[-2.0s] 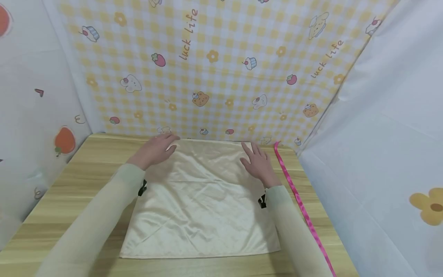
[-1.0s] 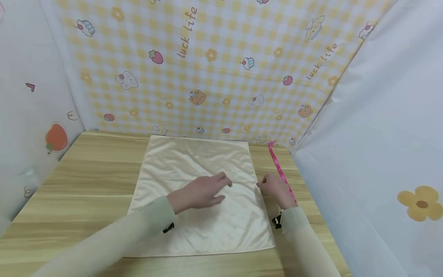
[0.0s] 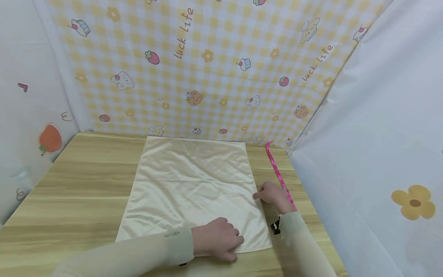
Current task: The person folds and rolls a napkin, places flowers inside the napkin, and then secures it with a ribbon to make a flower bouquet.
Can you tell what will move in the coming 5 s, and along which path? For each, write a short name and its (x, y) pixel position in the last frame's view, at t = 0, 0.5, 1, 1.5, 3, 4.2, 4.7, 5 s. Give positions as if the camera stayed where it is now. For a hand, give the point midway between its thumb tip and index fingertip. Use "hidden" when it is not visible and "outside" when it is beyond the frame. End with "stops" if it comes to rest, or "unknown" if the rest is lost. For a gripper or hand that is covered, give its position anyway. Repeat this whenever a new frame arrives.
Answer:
left hand: (232, 254) (232, 251) (232, 250) (232, 250) (231, 247) (229, 242) (224, 232) (222, 227)
right hand: (256, 198) (256, 197) (257, 192) (257, 198) (252, 201) (247, 201) (246, 196) (245, 190)

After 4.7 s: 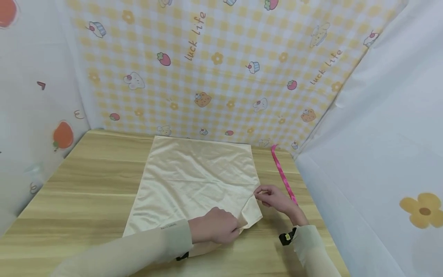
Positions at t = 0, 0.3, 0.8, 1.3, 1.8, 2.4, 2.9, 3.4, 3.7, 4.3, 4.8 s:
cream satin napkin: (199, 189) (198, 189) (196, 186) (196, 184) (195, 182) (191, 187) (188, 190) (187, 186) (186, 182) (183, 176) (179, 173)
left hand: (230, 232) (229, 227) (223, 213) (220, 207) (214, 200) (206, 188) (197, 177) (187, 173) (179, 172) (164, 176) (145, 191)
right hand: (252, 198) (251, 192) (245, 192) (239, 190) (240, 183) (231, 164) (226, 159) (218, 144) (212, 137) (200, 127) (191, 121)

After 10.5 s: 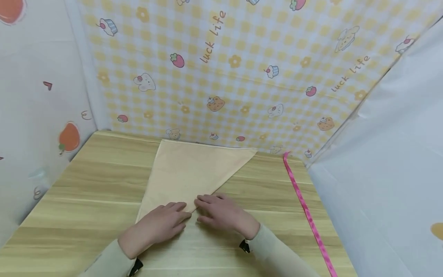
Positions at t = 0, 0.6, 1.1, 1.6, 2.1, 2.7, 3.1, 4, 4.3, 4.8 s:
left hand: (185, 222) (182, 226) (175, 234) (166, 246) stops
right hand: (192, 211) (193, 212) (194, 213) (195, 213) (175, 233) (184, 217) (197, 197) (219, 169) (225, 165) (232, 159)

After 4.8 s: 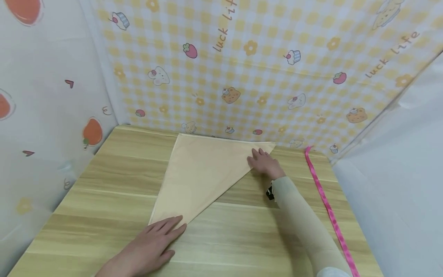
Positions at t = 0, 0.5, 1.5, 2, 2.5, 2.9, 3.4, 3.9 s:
left hand: (176, 241) (177, 241) (178, 240) (179, 241) (179, 241) (178, 241) (171, 248) (159, 256)
right hand: (248, 153) (255, 150) (266, 150) stops

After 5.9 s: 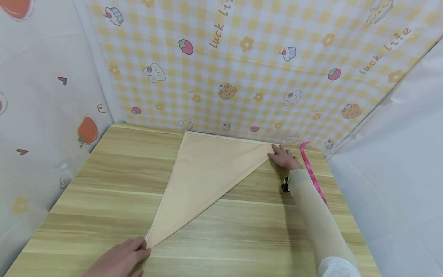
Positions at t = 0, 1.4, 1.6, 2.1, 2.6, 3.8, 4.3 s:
left hand: (142, 265) (134, 256) (137, 252) (140, 252) (145, 262) (151, 262) (149, 264)
right hand: (269, 149) (199, 196) (200, 196) unknown

